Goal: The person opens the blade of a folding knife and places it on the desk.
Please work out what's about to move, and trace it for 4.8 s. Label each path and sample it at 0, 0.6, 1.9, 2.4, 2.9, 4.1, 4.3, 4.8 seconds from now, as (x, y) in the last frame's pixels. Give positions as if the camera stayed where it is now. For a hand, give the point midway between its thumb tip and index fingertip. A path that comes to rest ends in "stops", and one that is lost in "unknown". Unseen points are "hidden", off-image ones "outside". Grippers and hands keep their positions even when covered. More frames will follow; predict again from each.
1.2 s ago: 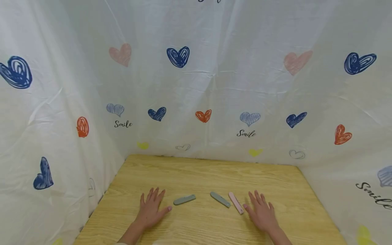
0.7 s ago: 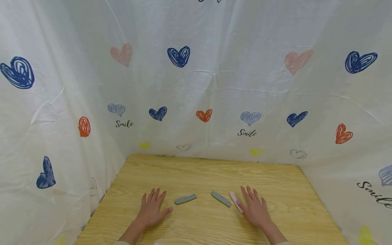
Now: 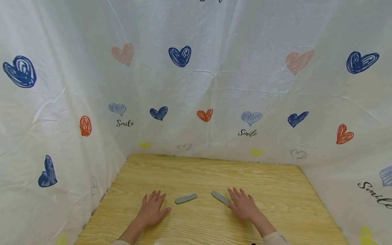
gray-green folding knife: (186, 199) (186, 199) (186, 199) (188, 202) (190, 210) (194, 215) (196, 214) (198, 209)
left hand: (165, 203) (169, 205) (177, 204) (178, 207) (181, 213) (188, 217) (188, 216) (189, 209)
right hand: (226, 199) (207, 201) (195, 202) (194, 204) (197, 214) (198, 219) (199, 217) (203, 212)

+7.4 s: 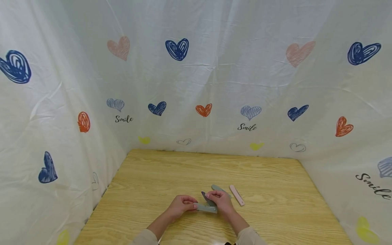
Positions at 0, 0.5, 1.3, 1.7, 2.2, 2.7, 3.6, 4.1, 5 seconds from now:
gray-green folding knife: (206, 208) (206, 209) (201, 192) (202, 194) (203, 201) (204, 203) stops
left hand: (196, 207) (192, 206) (185, 192) (185, 194) (186, 200) (187, 202) (186, 201) (188, 188) (211, 182)
right hand: (204, 197) (209, 196) (218, 195) (222, 194) (223, 201) (224, 205) (225, 208) (231, 202) (231, 199)

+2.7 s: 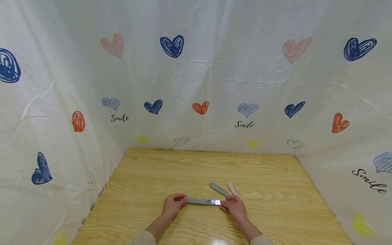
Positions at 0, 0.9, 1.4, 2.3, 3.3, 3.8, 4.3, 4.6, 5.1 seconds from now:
left hand: (185, 201) (184, 199) (186, 186) (209, 180) (210, 183) (208, 182) (207, 183) (207, 184) (207, 187)
right hand: (221, 203) (223, 205) (228, 199) (229, 196) (227, 195) (225, 193) (224, 192) (225, 189) (225, 189)

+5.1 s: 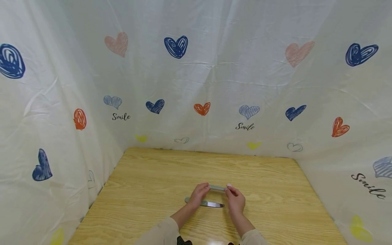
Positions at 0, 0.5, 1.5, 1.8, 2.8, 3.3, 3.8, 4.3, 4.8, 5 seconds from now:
gray-green folding knife: (217, 188) (213, 187) (210, 205) (209, 202) (206, 196) (205, 188) (201, 189) stops
left hand: (206, 188) (203, 187) (204, 199) (203, 198) (193, 191) (187, 187) (185, 187) (186, 190) stops
right hand: (225, 190) (220, 189) (205, 201) (208, 196) (221, 189) (222, 191) (223, 191) (222, 197) stops

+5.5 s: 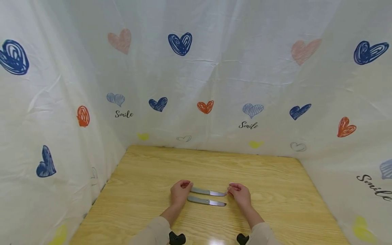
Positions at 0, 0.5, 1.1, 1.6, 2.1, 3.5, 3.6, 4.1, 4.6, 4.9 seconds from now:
pink folding knife: (234, 189) (234, 189) (234, 189) (233, 189) (231, 189) (228, 188) (228, 188) (224, 188) (219, 195) (215, 198)
left hand: (190, 186) (210, 185) (219, 178) (226, 182) (226, 185) (221, 185) (221, 185) (222, 187) (217, 193) (214, 197)
right hand: (228, 190) (238, 190) (242, 197) (240, 202) (239, 202) (237, 193) (237, 193) (235, 190) (226, 195) (221, 197)

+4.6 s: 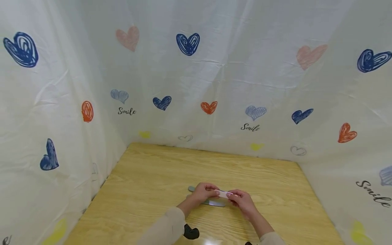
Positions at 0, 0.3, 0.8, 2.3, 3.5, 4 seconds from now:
pink folding knife: (224, 194) (219, 197) (217, 205) (212, 215) (205, 210) hidden
left hand: (218, 193) (214, 197) (210, 205) (200, 209) (189, 207) unknown
right hand: (226, 195) (221, 198) (214, 204) (224, 204) (225, 212) unknown

